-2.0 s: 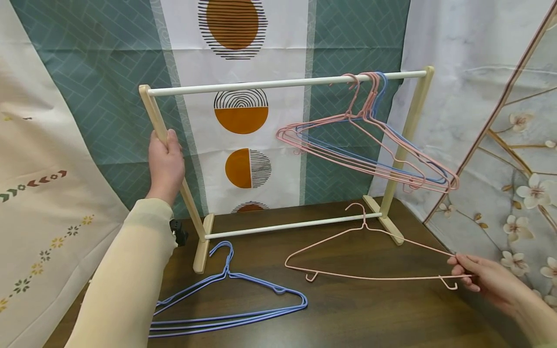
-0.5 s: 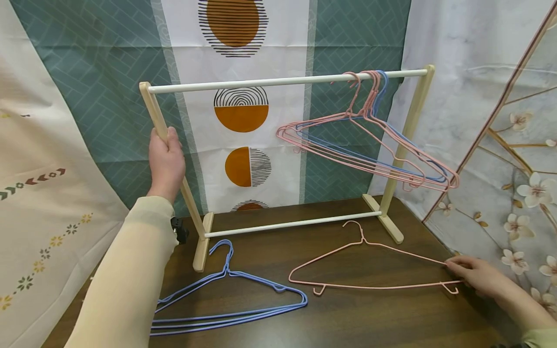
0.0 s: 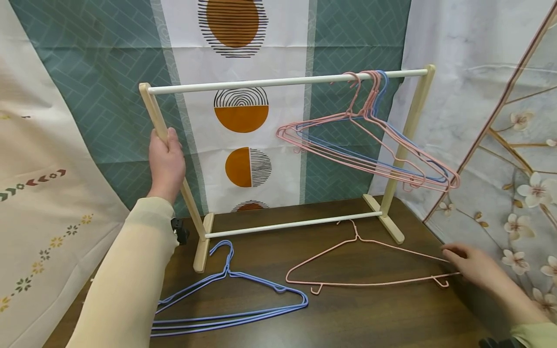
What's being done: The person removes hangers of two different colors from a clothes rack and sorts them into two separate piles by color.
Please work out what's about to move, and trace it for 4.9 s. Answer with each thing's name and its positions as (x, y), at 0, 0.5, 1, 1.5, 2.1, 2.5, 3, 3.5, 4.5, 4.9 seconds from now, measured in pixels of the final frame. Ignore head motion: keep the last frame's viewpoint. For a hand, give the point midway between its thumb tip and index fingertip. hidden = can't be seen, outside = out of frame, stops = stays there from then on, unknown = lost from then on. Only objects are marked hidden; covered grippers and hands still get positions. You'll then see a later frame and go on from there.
pink wire hanger with notched shoulders: (357, 145) (357, 145) (357, 145) (357, 145) (340, 146) (346, 147) (349, 143) (345, 164) (354, 230) (363, 244)
right hand: (443, 249) (422, 227) (419, 183) (414, 168) (391, 173) (397, 170) (410, 166) (416, 183) (419, 231) (432, 242)

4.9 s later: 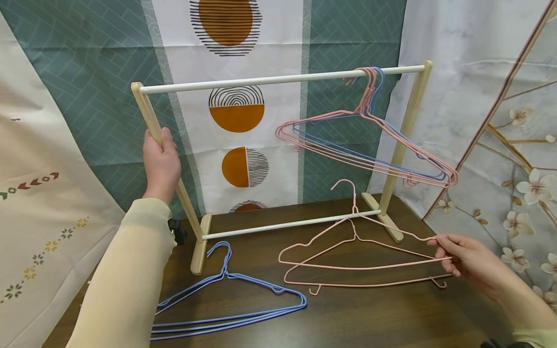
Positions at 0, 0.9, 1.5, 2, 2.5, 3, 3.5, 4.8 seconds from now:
pink wire hanger with notched shoulders: (360, 244) (369, 269) (366, 263) stops
right hand: (430, 240) (435, 265) (427, 258) (427, 254) (432, 250) (429, 223) (441, 188) (427, 172)

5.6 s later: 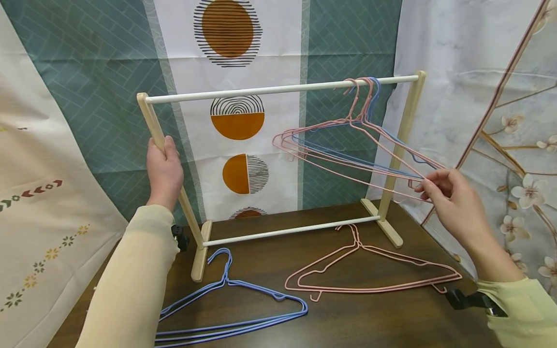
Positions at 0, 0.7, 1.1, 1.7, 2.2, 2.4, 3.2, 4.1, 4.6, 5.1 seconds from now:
pink wire hanger with small hooks: (352, 155) (346, 157) (344, 151) (333, 167) (324, 206) (331, 220) (352, 254) (364, 267) stops
right hand: (423, 180) (403, 187) (402, 183) (407, 187) (403, 212) (408, 221) (429, 251) (439, 263) (441, 258) unknown

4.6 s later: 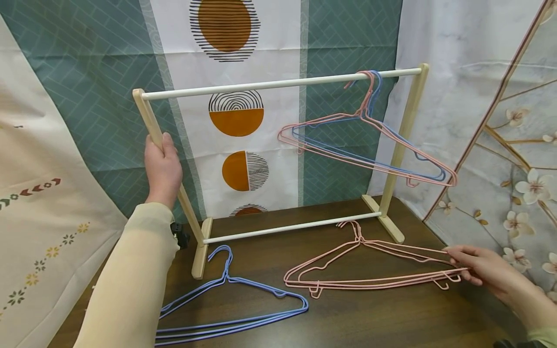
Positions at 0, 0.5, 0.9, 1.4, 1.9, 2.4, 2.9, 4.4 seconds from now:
pink wire hanger with small hooks: (363, 141) (363, 141) (363, 141) (363, 141) (363, 141) (355, 149) (353, 151) (346, 150)

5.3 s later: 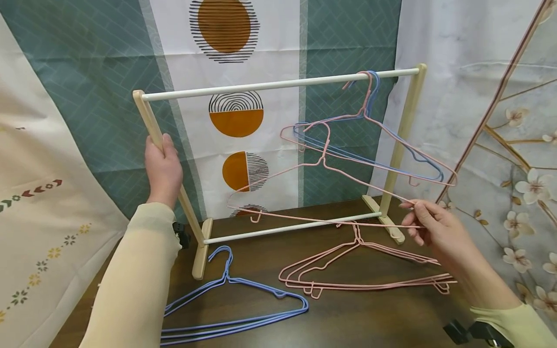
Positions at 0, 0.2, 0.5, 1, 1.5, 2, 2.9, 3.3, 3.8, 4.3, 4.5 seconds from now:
pink wire hanger with small hooks: (326, 193) (329, 207) (337, 228) (353, 252) (362, 266) stops
right hand: (405, 206) (406, 216) (415, 231) (431, 250) (438, 261) (439, 259) (439, 259) (442, 256) (444, 237) (456, 195) (459, 182)

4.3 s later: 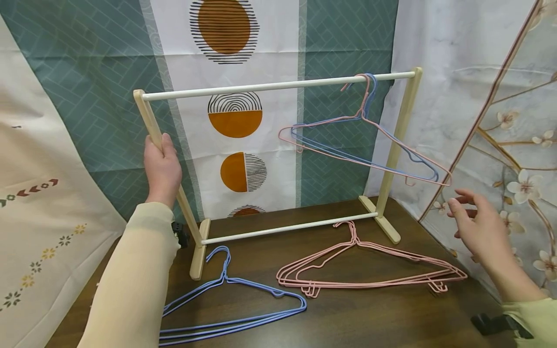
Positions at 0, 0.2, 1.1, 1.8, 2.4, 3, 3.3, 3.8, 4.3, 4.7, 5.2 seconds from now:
pink wire hanger with small hooks: (362, 142) (362, 142) (362, 145) (362, 146) (359, 143) (362, 140) (360, 136) (349, 162) (343, 196) (348, 223) (356, 244)
right hand: (451, 195) (453, 182) (440, 175) (427, 173) (428, 165) (435, 163) (435, 161) (434, 181) (429, 202) (429, 220) (436, 241)

